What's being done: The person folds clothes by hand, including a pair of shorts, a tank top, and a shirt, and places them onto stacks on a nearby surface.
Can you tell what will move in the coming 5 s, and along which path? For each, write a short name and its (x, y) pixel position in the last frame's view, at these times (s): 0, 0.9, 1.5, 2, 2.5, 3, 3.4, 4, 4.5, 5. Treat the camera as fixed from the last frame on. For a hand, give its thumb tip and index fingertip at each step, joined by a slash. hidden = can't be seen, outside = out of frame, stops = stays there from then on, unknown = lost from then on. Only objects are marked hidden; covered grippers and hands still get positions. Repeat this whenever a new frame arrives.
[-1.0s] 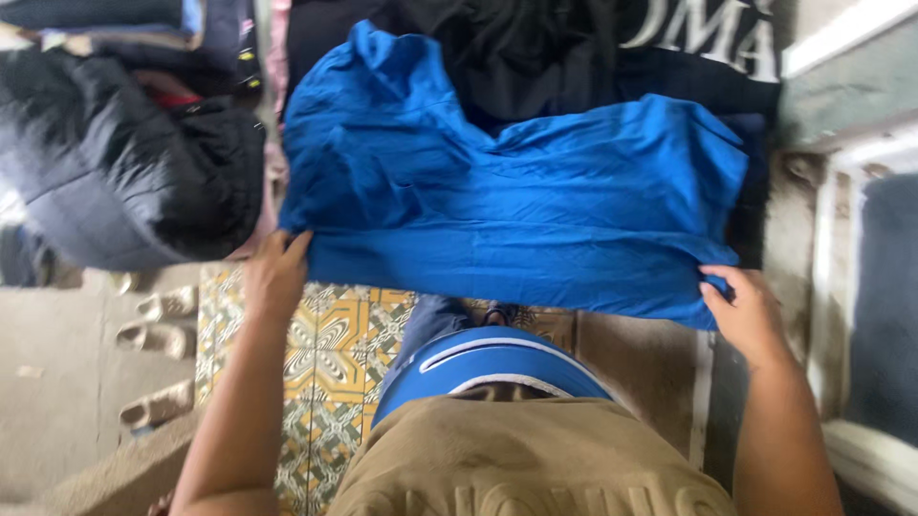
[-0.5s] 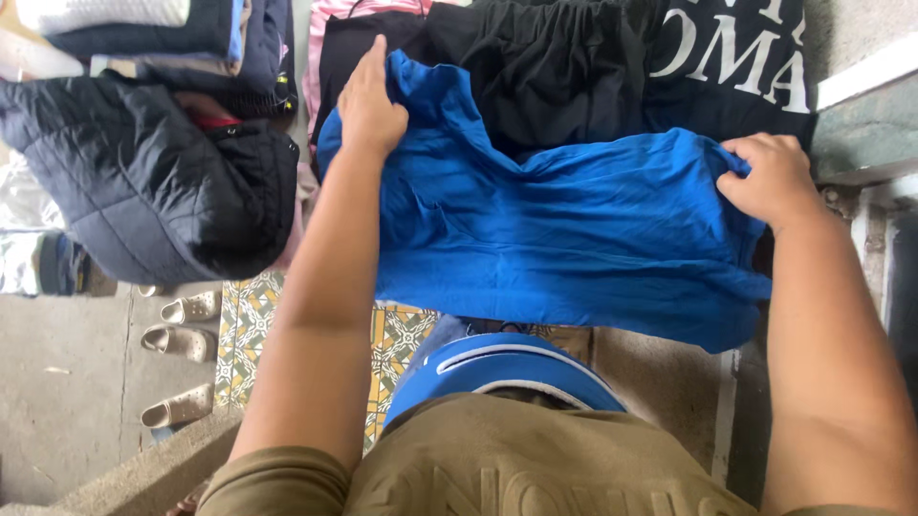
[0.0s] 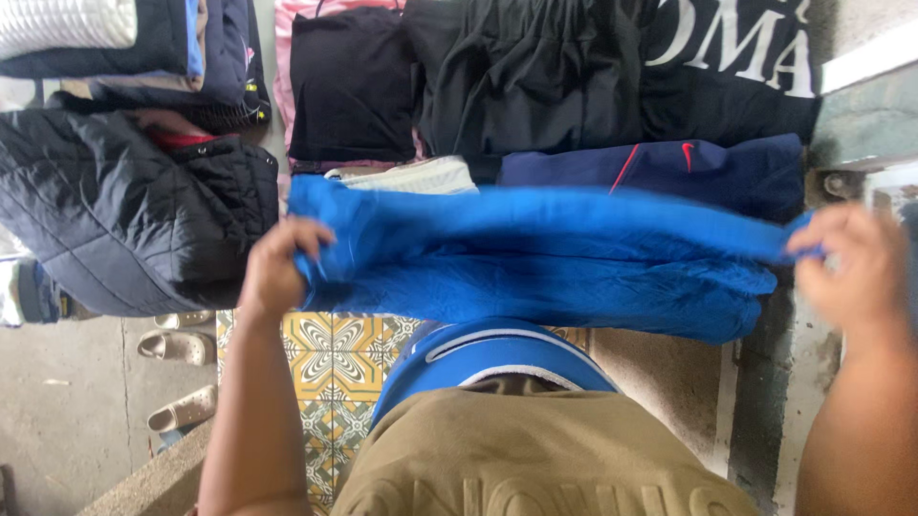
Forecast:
blue T-shirt with red logo: (534, 255) (548, 251) (440, 223) (405, 220) (392, 198) (412, 221) (372, 296) (313, 440) (572, 345) (845, 72)
left hand: (316, 252)/(313, 255) (366, 221)/(361, 210) (444, 240)/(476, 211) (300, 192)/(326, 200) (304, 187)/(254, 165) (402, 218)/(371, 192) (369, 305)/(369, 281) (276, 412)/(322, 371) (508, 302)/(544, 293) (779, 31)/(783, 42)
right hand: (808, 255)/(797, 251) (747, 270)/(779, 287) (561, 298)/(540, 263) (472, 210)/(460, 179) (466, 219)/(457, 167) (478, 231)/(473, 178) (431, 319)/(403, 287) (331, 452)/(329, 453) (650, 418)/(644, 332) (877, 142)/outside

